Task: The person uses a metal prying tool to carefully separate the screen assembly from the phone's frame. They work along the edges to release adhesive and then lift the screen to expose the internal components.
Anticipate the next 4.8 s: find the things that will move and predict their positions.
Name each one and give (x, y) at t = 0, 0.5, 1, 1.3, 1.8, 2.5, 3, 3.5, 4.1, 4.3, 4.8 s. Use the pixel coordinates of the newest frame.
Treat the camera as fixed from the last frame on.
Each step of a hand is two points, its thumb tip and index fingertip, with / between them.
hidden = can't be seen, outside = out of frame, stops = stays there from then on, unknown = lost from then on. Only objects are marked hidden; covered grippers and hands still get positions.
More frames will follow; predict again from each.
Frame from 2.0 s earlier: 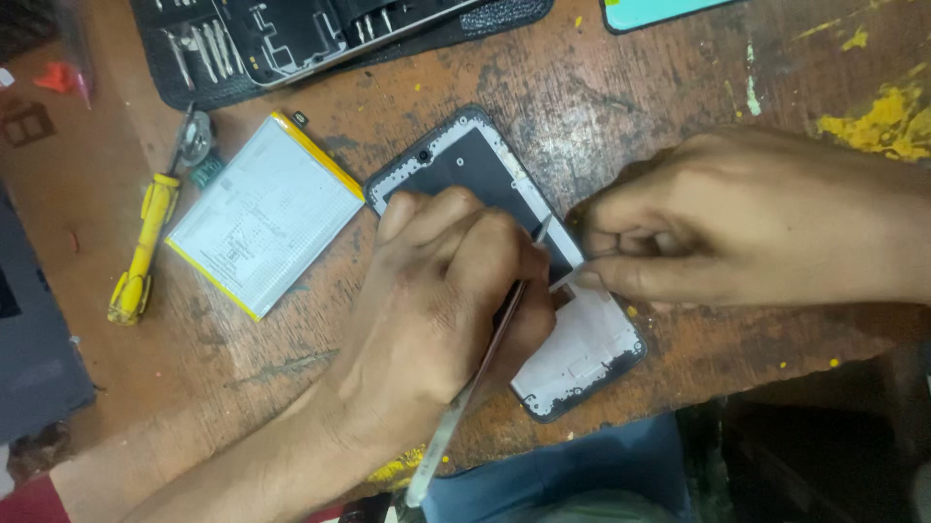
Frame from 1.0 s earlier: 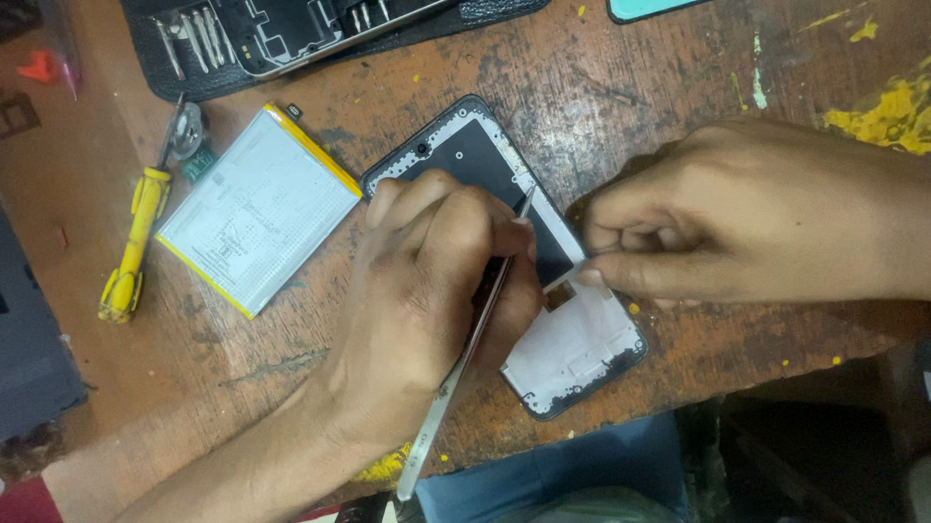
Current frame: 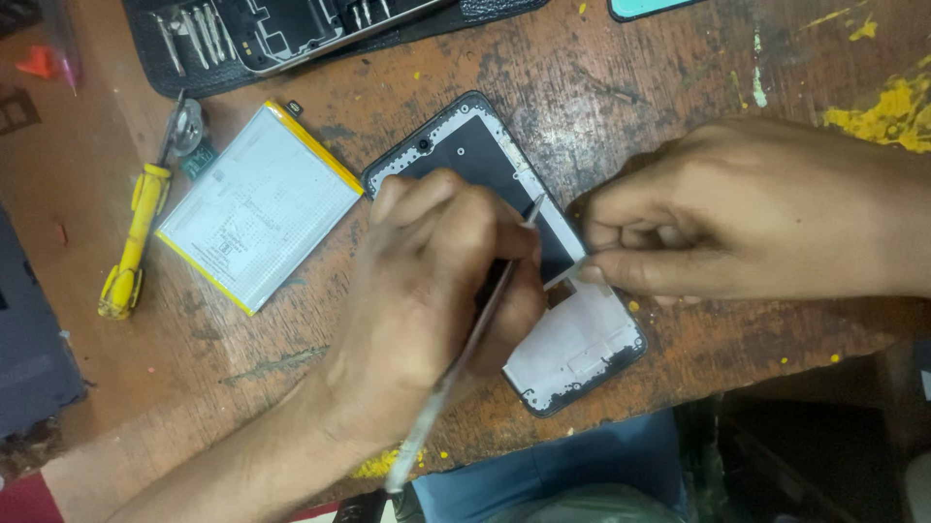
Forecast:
left hand: (539, 272)/(522, 267) (537, 279)/(518, 269) (554, 282)/(532, 281) (550, 285)/(527, 279) (550, 286)/(527, 284) (553, 282)/(531, 281) (546, 288)/(528, 283) (550, 286)/(528, 285) (551, 284)/(529, 282) (551, 287)/(526, 291) (542, 283)/(528, 280)

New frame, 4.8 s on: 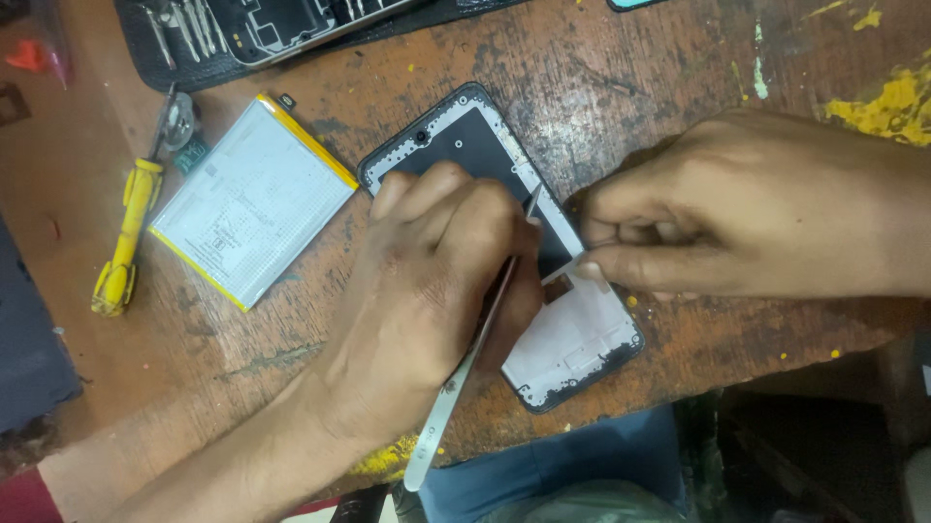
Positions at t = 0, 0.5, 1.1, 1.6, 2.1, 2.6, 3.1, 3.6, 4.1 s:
metal tweezers: (474, 344) (475, 350) (480, 346) (493, 347) (500, 356) (496, 362) (497, 363) stops
left hand: (541, 280)/(526, 276) (540, 282)/(522, 281) (543, 285)/(514, 293) (543, 302)/(522, 279) (546, 310)/(529, 284) (550, 311)/(532, 291) (555, 322)/(533, 293) (550, 321)/(542, 290) (547, 314)/(536, 296)

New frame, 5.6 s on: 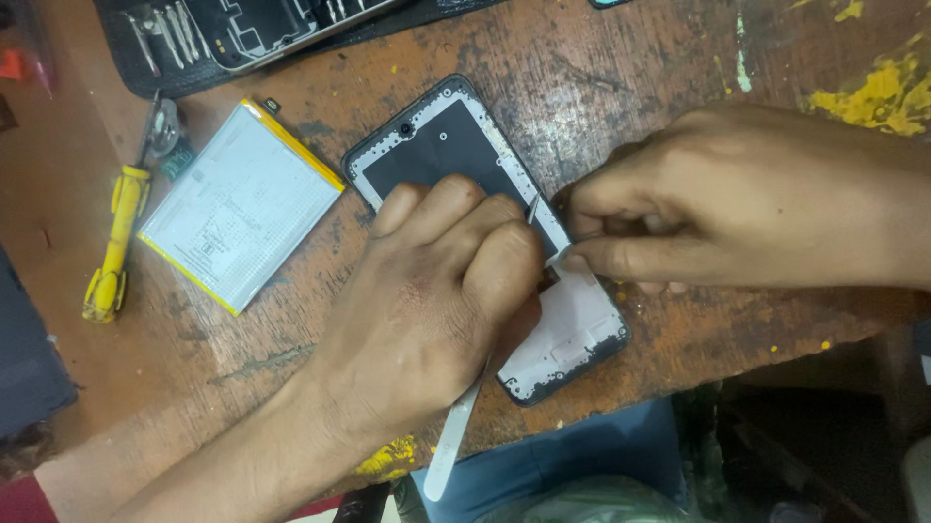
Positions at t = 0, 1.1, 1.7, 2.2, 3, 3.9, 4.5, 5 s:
metal tweezers: (484, 353) (491, 374) (494, 370) (492, 356) (495, 362) (493, 371) (500, 370) (495, 358)
left hand: (533, 305)/(513, 283) (541, 301)/(525, 300) (541, 315)/(530, 305) (536, 310)/(521, 300) (558, 330)/(545, 308) (544, 335)/(536, 319) (551, 329)/(545, 313) (550, 320)/(539, 304)
right hand: (600, 276)/(644, 269) (591, 275)/(646, 266) (595, 277)/(647, 263) (610, 394)/(616, 272) (597, 350)/(599, 297) stops

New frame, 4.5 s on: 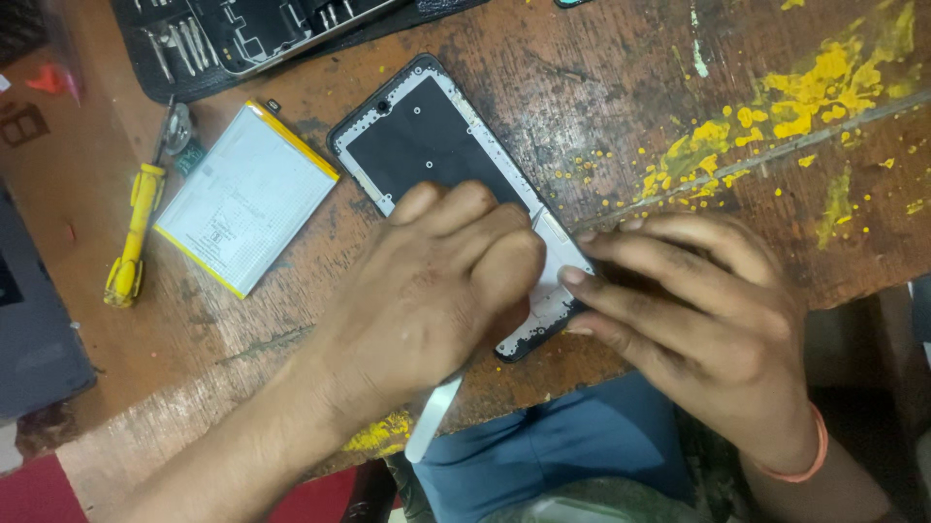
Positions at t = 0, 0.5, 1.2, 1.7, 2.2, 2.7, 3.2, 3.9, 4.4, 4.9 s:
metal tweezers: (477, 337) (473, 327) (473, 330) (475, 333) (472, 326) (473, 328) (473, 326) (474, 329) (480, 316) (482, 325)
left hand: (528, 300)/(515, 280) (527, 292)/(511, 273) (527, 279)/(512, 261) (531, 300)/(519, 279) (532, 289)/(509, 272) (533, 298)/(512, 275) (529, 292)/(509, 273) (531, 290)/(512, 275) (526, 283)/(509, 267) (538, 285)/(519, 272)

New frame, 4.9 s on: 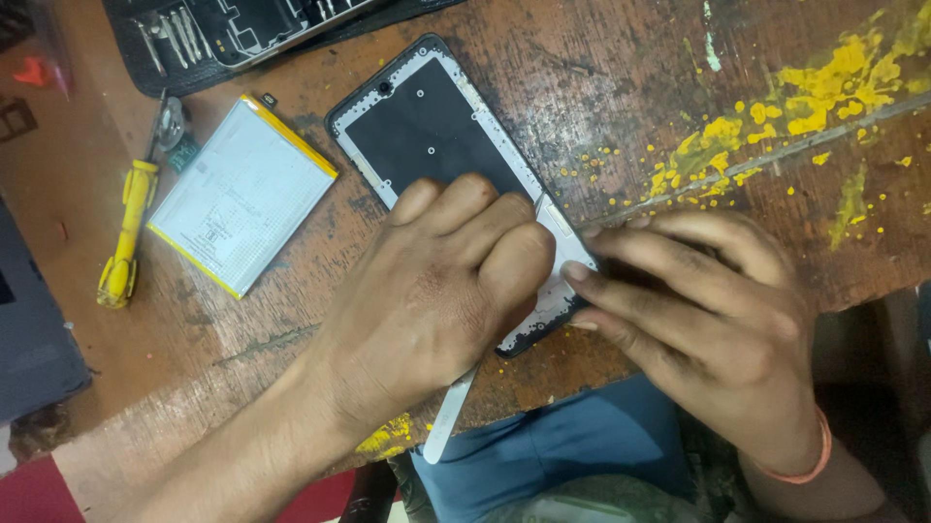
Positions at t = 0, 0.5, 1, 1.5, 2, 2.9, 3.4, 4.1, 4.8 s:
metal tweezers: (486, 331) (476, 331) (484, 333) (486, 348) (483, 339) (489, 348) (492, 352) (495, 363) (492, 355)
left hand: (544, 289)/(525, 277) (531, 291)/(520, 278) (538, 296)/(526, 281) (534, 312)/(519, 296) (532, 304)/(527, 280) (540, 313)/(530, 292) (539, 320)/(536, 292) (550, 325)/(545, 295) (546, 327)/(542, 298)

